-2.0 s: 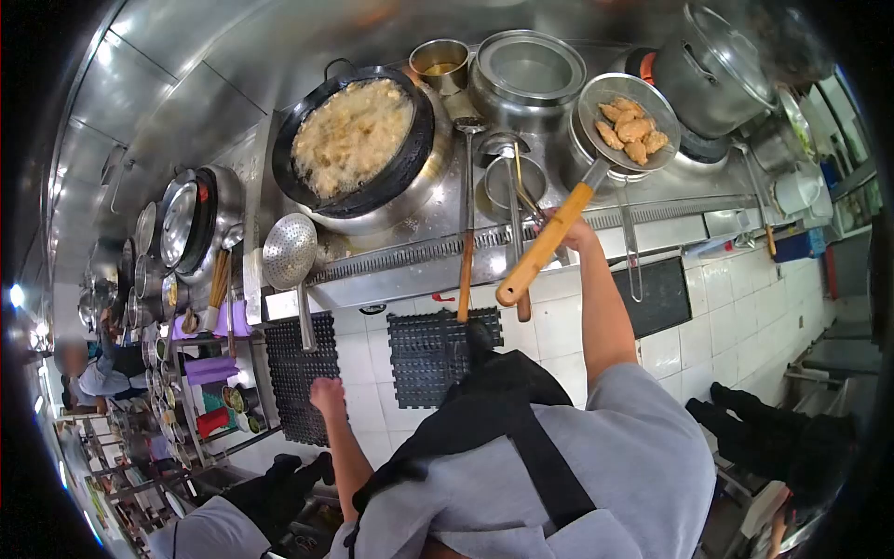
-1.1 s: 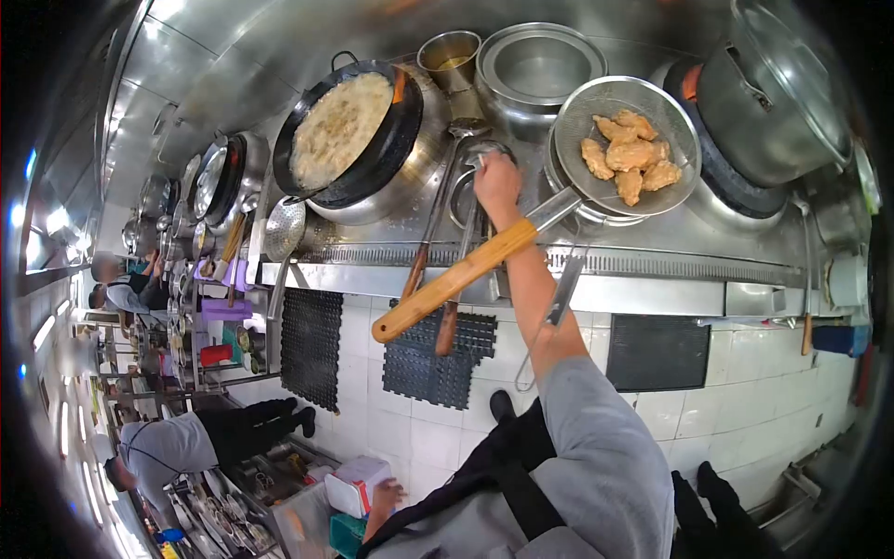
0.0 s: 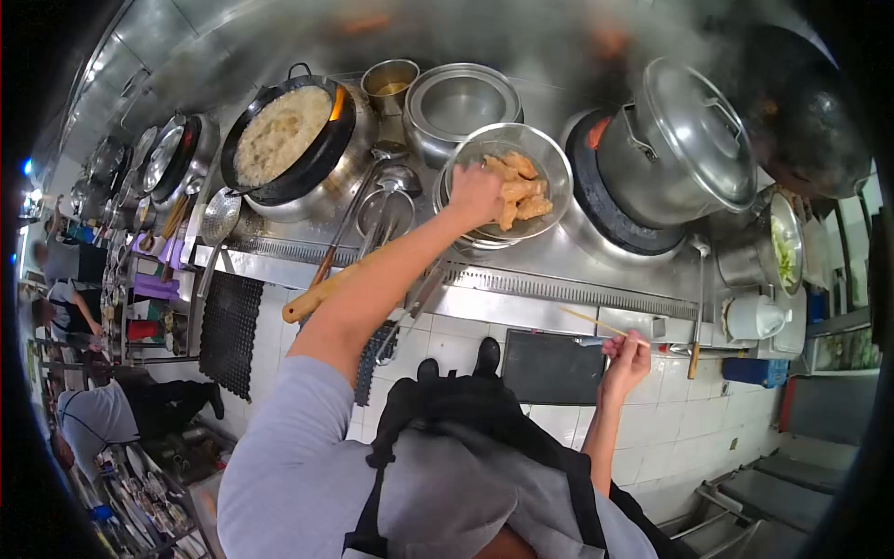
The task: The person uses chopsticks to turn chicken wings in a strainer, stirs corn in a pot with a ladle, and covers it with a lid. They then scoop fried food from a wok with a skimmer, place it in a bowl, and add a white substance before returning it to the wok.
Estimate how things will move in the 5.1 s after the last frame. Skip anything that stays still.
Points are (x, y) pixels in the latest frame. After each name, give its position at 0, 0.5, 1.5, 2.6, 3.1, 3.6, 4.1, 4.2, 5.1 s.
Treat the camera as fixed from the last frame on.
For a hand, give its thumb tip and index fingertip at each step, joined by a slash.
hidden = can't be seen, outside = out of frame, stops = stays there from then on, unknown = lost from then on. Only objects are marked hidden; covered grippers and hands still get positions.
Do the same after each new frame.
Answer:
wooden chopstick: (603, 326) (567, 198) (513, 158) (505, 139) (512, 153) (557, 145) (556, 164) (572, 154) (549, 158)
left hand: (497, 206)/(493, 187) (471, 174)/(462, 166) (482, 197)/(479, 181) (473, 174)/(475, 154) (471, 174)/(477, 163) (501, 188)/(506, 164) (522, 207)/(521, 188) (520, 206)/(522, 188) (511, 202)/(513, 189)
right hand: (633, 335)/(628, 333) (580, 195)/(579, 194) (519, 157)/(519, 158) (504, 136)/(505, 138) (511, 149)/(511, 153) (560, 141)/(559, 142) (565, 155)/(565, 158) (581, 149)/(582, 153) (559, 150)/(559, 152)

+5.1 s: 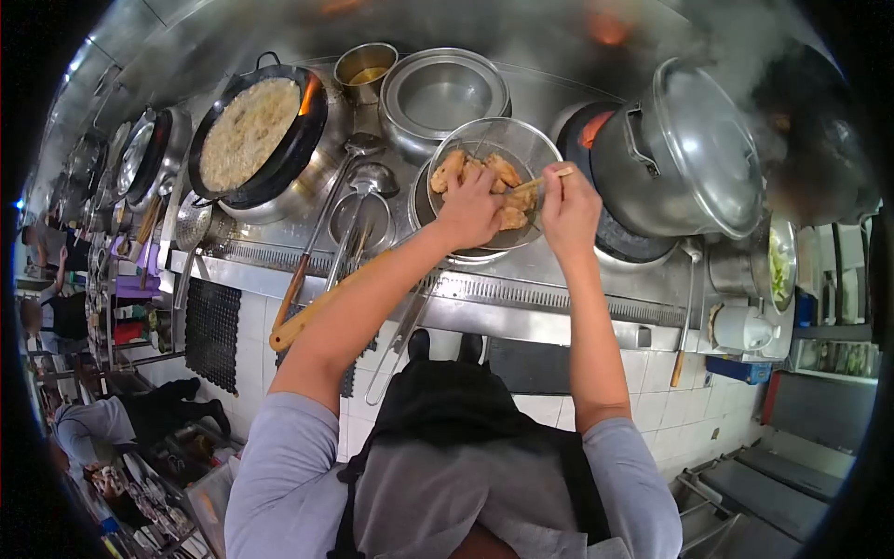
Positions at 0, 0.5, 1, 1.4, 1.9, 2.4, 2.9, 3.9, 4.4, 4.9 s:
wooden chopstick: (539, 180) (544, 163) (530, 155) (530, 159) (495, 163) (489, 168) (524, 184) (486, 152) (479, 161) (381, 197)
left hand: (494, 217)/(496, 202) (480, 183)/(481, 173) (490, 182)/(497, 169) (468, 172)/(482, 154) (456, 224)/(456, 203) (461, 210)/(457, 189) (456, 229)/(457, 205) (457, 187)/(451, 167) (449, 189)/(465, 147) (216, 304)/(203, 273)
right hand: (551, 171)/(551, 173) (549, 160)/(547, 162) (535, 149)/(534, 151) (544, 155)/(542, 156) (489, 172)/(491, 173) (486, 173)/(485, 175) (528, 184)/(527, 182) (493, 149)/(492, 151) (491, 164)/(492, 165) (386, 186)/(388, 182)

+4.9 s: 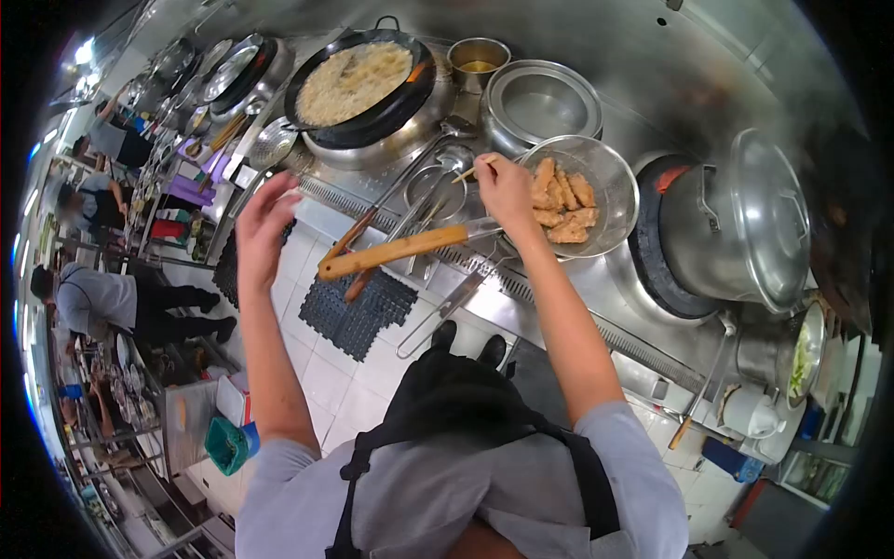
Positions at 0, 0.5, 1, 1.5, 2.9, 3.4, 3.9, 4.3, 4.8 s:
long steel ladle with wooden handle: (707, 380) (707, 380) (707, 380) (710, 379) (750, 501) (806, 423) (797, 254) (779, 245) (786, 258)
domed steel stockpot lid: (773, 219) (773, 219) (773, 219) (773, 219) (807, 363) (807, 356) stops
left hand: (290, 207)/(286, 177) (378, 392)/(379, 395) (427, 373)/(427, 370) (779, 334)/(783, 319) (817, 363)/(822, 356) (745, 456)/(742, 446) (700, 185)/(697, 194) stops
right hand: (480, 162)/(482, 160) (542, 365)/(545, 359) (580, 445)/(578, 446) (677, 425)/(686, 418) (697, 526)/(691, 534) (753, 480)/(761, 469) (820, 322)/(823, 292) (809, 301)/(800, 262) (808, 297)/(799, 262)

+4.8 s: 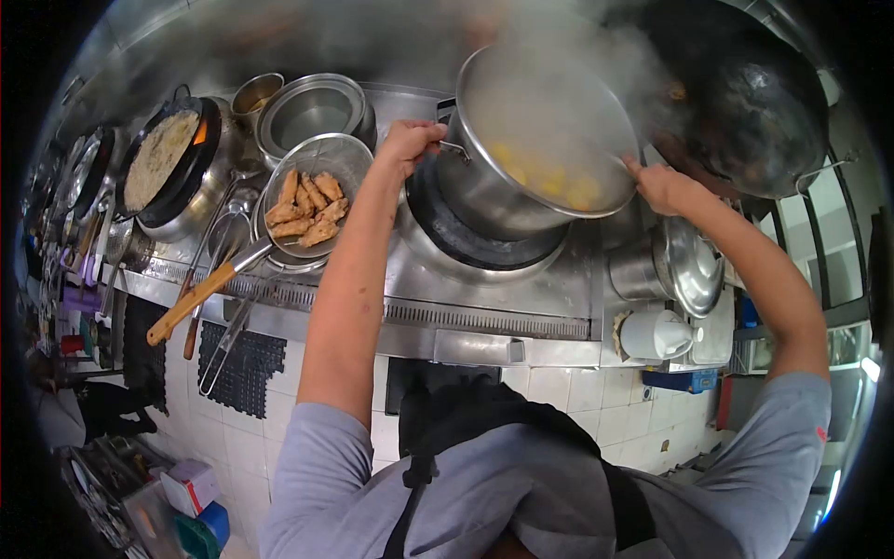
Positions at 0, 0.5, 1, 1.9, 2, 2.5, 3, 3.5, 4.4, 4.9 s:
long steel ladle with wooden handle: (615, 159) (625, 172) (607, 197) (627, 203) (630, 183) (620, 186) (564, 202) (639, 219) (650, 180) (651, 218)
left hand: (447, 128)/(443, 129) (447, 127)/(443, 131) (447, 127)/(442, 130) (444, 127)/(445, 131) (443, 127)/(443, 132) (447, 128)/(445, 131) (445, 126)/(446, 131) (442, 128)/(441, 130) (426, 353)/(426, 343) (377, 420)/(368, 424)
right hand: (654, 187)/(625, 154) (649, 187)/(634, 169) (641, 222)/(614, 204) (663, 246)/(648, 209) (677, 226)/(657, 185) (656, 208)/(630, 191) (585, 198)/(581, 195) (668, 265)/(652, 226) (701, 227)/(676, 181) (732, 306)/(713, 245)

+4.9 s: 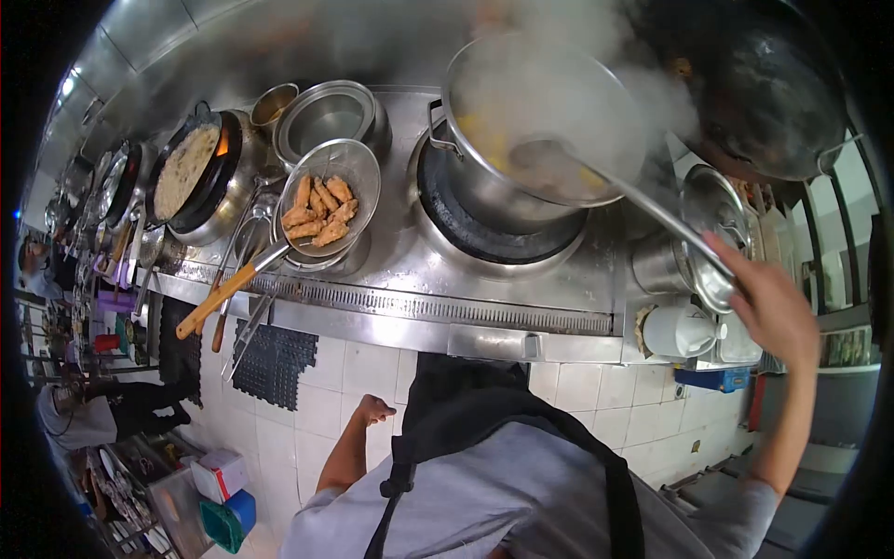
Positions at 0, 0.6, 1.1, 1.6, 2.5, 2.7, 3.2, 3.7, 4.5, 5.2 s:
long steel ladle with wooden handle: (645, 204) (668, 228) (637, 177) (614, 307) (598, 328) stops
domed steel stockpot lid: (717, 235) (717, 235) (717, 235) (717, 235) (713, 240) (714, 239) (667, 179) (554, 112) (549, 124) (549, 124)
left hand: (395, 412)/(386, 415) (386, 398)/(390, 401) (421, 410)/(425, 407) (427, 449)/(427, 449) (399, 418)/(402, 417) (394, 400)/(396, 401) (379, 413)/(380, 417) (381, 424)/(382, 426) (343, 439)/(346, 429) (174, 472)/(173, 459)
right hand: (740, 301)/(714, 231) (745, 321)/(732, 267) (689, 267)/(690, 221) (610, 391)/(626, 367) (739, 239)/(737, 217) (736, 232)/(733, 216) (699, 144)/(695, 131) (585, 65)/(573, 54) (436, 183)/(427, 151) (157, 496)/(151, 487)

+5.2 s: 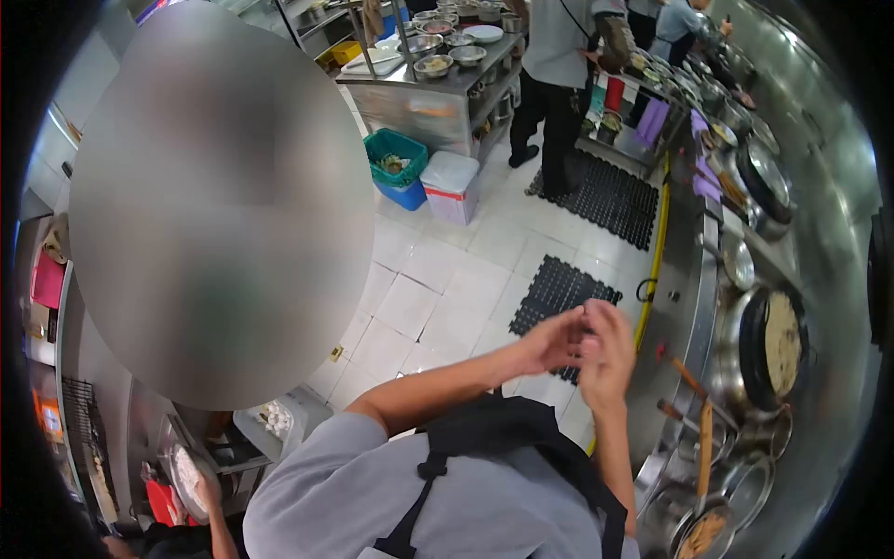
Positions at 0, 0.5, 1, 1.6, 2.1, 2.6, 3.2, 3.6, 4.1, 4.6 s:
left hand: (577, 315)/(593, 321) (441, 282)/(432, 278) (388, 120)/(388, 123) (474, 111)/(473, 113) (553, 192)/(555, 193) (564, 391)/(569, 396) outside outside (505, 344)/(507, 336) (626, 319)/(622, 328)
right hand: (593, 334)/(599, 306) (595, 292)/(598, 290) (597, 282)/(599, 286) (554, 270)/(550, 280) (509, 371)/(512, 377) (456, 463)/(453, 463) outside outside (491, 509)/(496, 506) (657, 534)/(659, 519)

